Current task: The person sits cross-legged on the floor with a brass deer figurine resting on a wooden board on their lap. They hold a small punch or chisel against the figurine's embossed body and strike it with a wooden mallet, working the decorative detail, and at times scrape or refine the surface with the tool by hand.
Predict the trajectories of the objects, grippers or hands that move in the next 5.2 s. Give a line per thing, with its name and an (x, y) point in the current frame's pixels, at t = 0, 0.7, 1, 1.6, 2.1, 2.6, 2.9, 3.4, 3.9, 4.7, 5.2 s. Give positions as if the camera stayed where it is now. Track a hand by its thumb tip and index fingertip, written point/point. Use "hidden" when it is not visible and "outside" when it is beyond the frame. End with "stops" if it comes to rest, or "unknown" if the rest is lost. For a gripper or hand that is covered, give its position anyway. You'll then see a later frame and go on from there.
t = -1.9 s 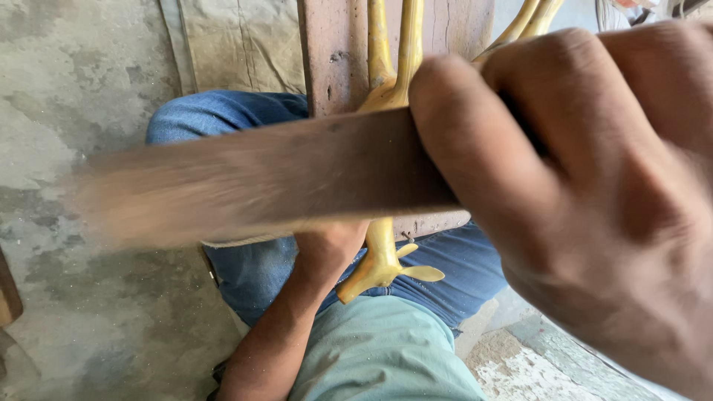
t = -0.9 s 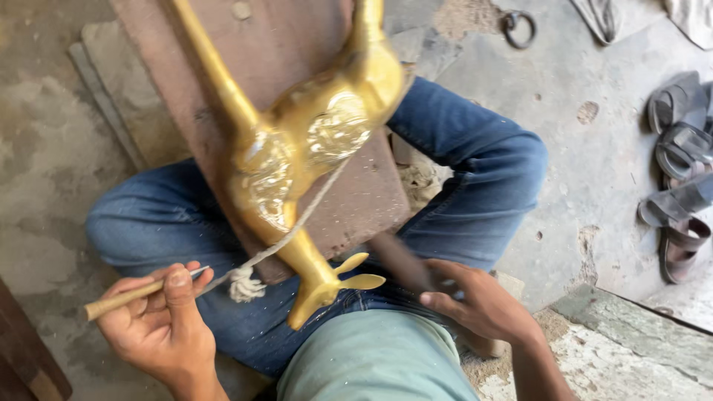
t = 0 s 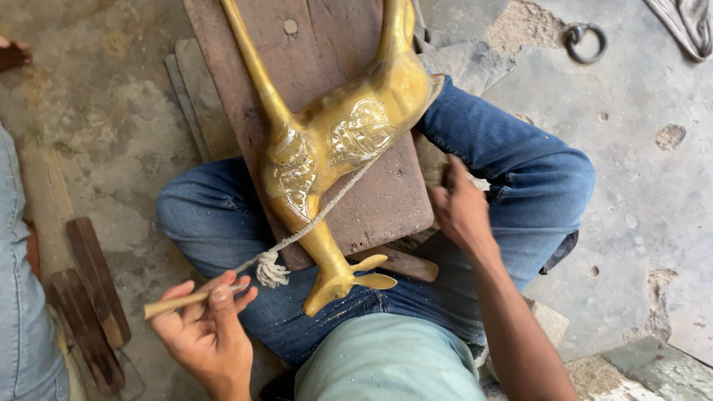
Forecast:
small engraving chisel: (195, 299) (369, 285) (429, 270) (434, 265) (436, 263) (437, 259) (434, 255) (431, 229) (438, 250) (433, 231) (434, 240)
left hand: (222, 285)/(188, 285) (350, 297)/(357, 273) (421, 278)/(419, 251) (417, 260)/(389, 207) (415, 266)/(390, 221) (416, 260)/(393, 214) (414, 249)/(393, 206) (406, 250)/(388, 207) (407, 250)/(390, 208) (394, 243)/(389, 206) (399, 244)/(389, 208)
right hand: (438, 183)/(449, 147) (439, 234)/(433, 216) (436, 289)/(433, 257) (439, 283)/(434, 256) (451, 287)/(440, 257) (440, 274)/(443, 254) (436, 266)/(436, 252) (433, 257)/(439, 245) (439, 257)/(444, 252) (434, 252)/(441, 245) (437, 251)/(442, 247)

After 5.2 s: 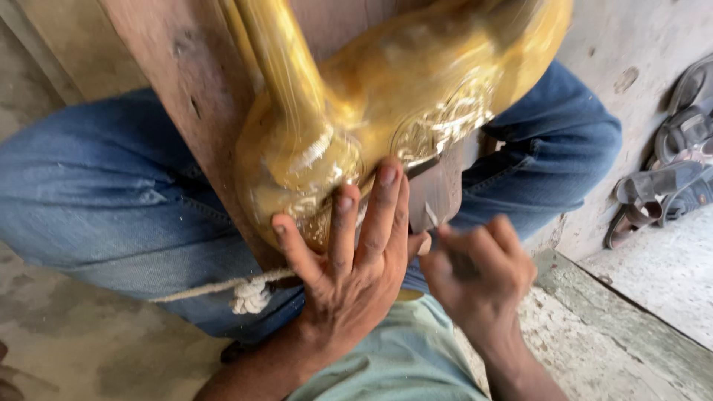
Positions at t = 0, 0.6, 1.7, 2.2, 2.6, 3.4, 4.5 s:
small engraving chisel: (437, 222) (428, 185) (437, 238) (436, 240) (429, 217) (417, 223) (416, 211)
left hand: (397, 232)/(388, 185) (386, 226)/(386, 180) (403, 249)/(383, 199) (405, 250)/(386, 200) (400, 232)/(384, 182) (393, 221)/(355, 182) (398, 212)/(368, 165)
right hand: (440, 235)/(449, 234) (435, 216)/(443, 206) (446, 261)/(447, 236) (442, 251)/(448, 240) (437, 222)/(439, 214) (419, 231)/(422, 217) (422, 218)/(422, 206)

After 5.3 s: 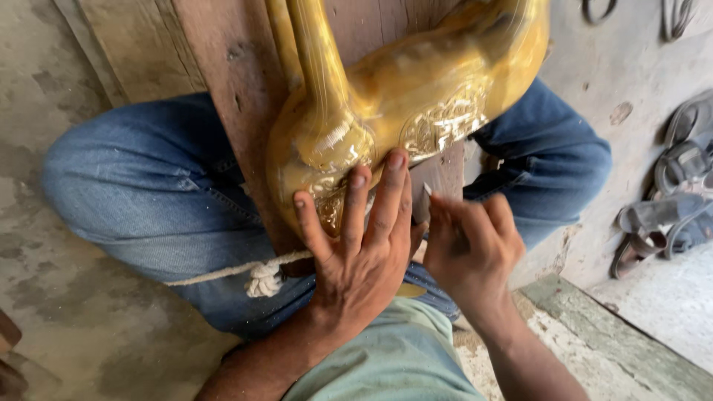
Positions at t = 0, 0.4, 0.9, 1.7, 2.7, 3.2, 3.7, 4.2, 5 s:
small engraving chisel: (431, 195) (426, 189) (435, 221) (430, 207) (435, 220) (427, 182) (448, 243) (435, 231) (430, 207)
left hand: (404, 212)/(391, 170) (402, 214)/(393, 175) (412, 219)/(394, 178) (399, 213)/(395, 176) (399, 214)/(397, 172) (396, 218)/(396, 173) (414, 234)/(389, 193) (412, 238)/(398, 186) (400, 224)/(400, 177)
right hand: (440, 214)/(440, 209) (438, 213)/(437, 207) (441, 218)/(442, 211) (438, 213)/(439, 209) (443, 216)/(442, 212) (437, 201)/(436, 191) (444, 248)/(448, 225) (443, 241)/(442, 228) (441, 212)/(436, 201)

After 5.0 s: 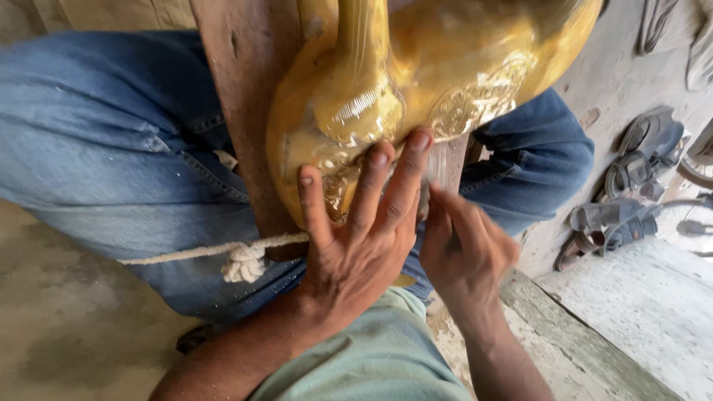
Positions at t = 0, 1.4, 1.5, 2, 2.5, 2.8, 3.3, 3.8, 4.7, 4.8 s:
wooden mallet stick: (406, 246) (406, 246) (406, 246) (406, 246) (382, 212) (372, 207) (586, 168) outside outside outside
small engraving chisel: (432, 192) (454, 243) (467, 261) (470, 295) (310, 332) (232, 276) (184, 84) outside outside outside
left hand: (399, 207)/(408, 155) (406, 190)/(402, 141) (413, 200)/(411, 149) (438, 347)/(441, 316) (327, 332)/(316, 313) (243, 277)/(223, 255) (217, 103)/(177, 32) outside outside (443, 1)/outside
right hand: (443, 198)/(439, 185) (441, 212)/(440, 201) (453, 242)/(454, 225) (494, 292)/(504, 270) (380, 221)/(387, 191) (363, 233)/(359, 197) (542, 215)/(576, 193) (630, 74)/(674, 19) outside outside

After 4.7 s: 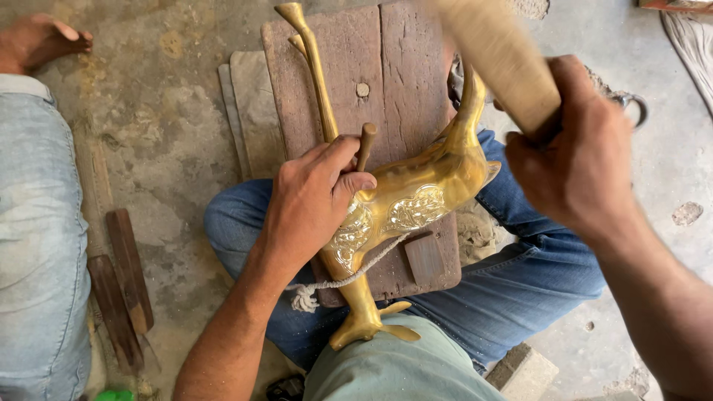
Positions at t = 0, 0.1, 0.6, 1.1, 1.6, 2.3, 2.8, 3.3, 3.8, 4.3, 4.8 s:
wooden mallet stick: (515, 72) (496, 128) (488, 135) (490, 153) (524, 159) (556, 154) (539, 169) (511, 174) (510, 177) (534, 194) (511, 117)
small engraving chisel: (363, 154) (366, 157) (373, 163) (381, 169) (380, 169) (380, 172) (373, 176) (374, 177) (379, 178) (299, 173) (346, 172)
left hand: (378, 182)/(358, 148) (378, 182)/(361, 149) (373, 185)/(366, 159) (374, 187)/(378, 158) (373, 192)/(375, 160) (375, 191)/(375, 164) (370, 196)/(371, 167) (369, 195)/(370, 168) (366, 193)/(371, 170) (328, 182)/(309, 164) (366, 189)/(347, 170)
right hand: (534, 124)/(518, 81) (533, 133)/(516, 94) (523, 157)/(531, 120) (515, 185)/(525, 148) (527, 195)/(552, 161) (522, 191)/(547, 152) (525, 187)/(544, 155) (522, 202)/(532, 164) (518, 220)/(523, 184) (523, 241)/(546, 199) (570, 164)/(562, 125)

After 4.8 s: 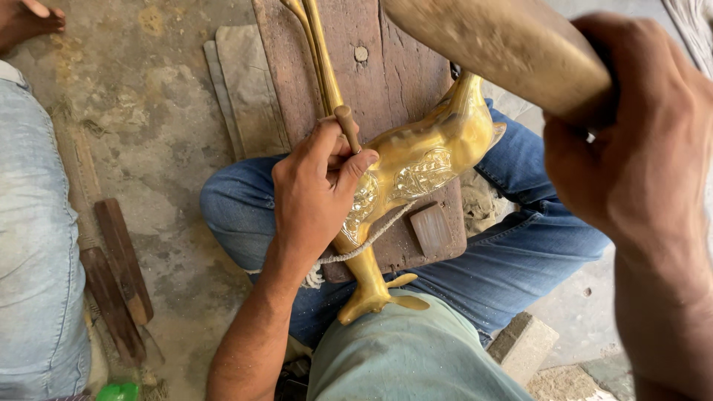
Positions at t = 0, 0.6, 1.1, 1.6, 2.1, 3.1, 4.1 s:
wooden mallet stick: (535, 56) (483, 103) (486, 105) (489, 94) (478, 109) (471, 86) (527, 91)
small engraving chisel: (352, 136) (359, 143) (362, 146) (364, 140) (365, 146) stops
left hand: (374, 153)/(354, 134) (378, 159)/(358, 135) (380, 161)/(364, 131) (380, 163)/(365, 128) (380, 166)/(366, 135) (379, 171)/(364, 145) (378, 174)/(365, 149)
right hand: (591, 110)/(585, 65) (547, 115)/(533, 78) (569, 114)/(555, 81) (555, 117)/(538, 61) (535, 119)/(520, 65) (527, 124)/(523, 72) (548, 137)/(553, 92)

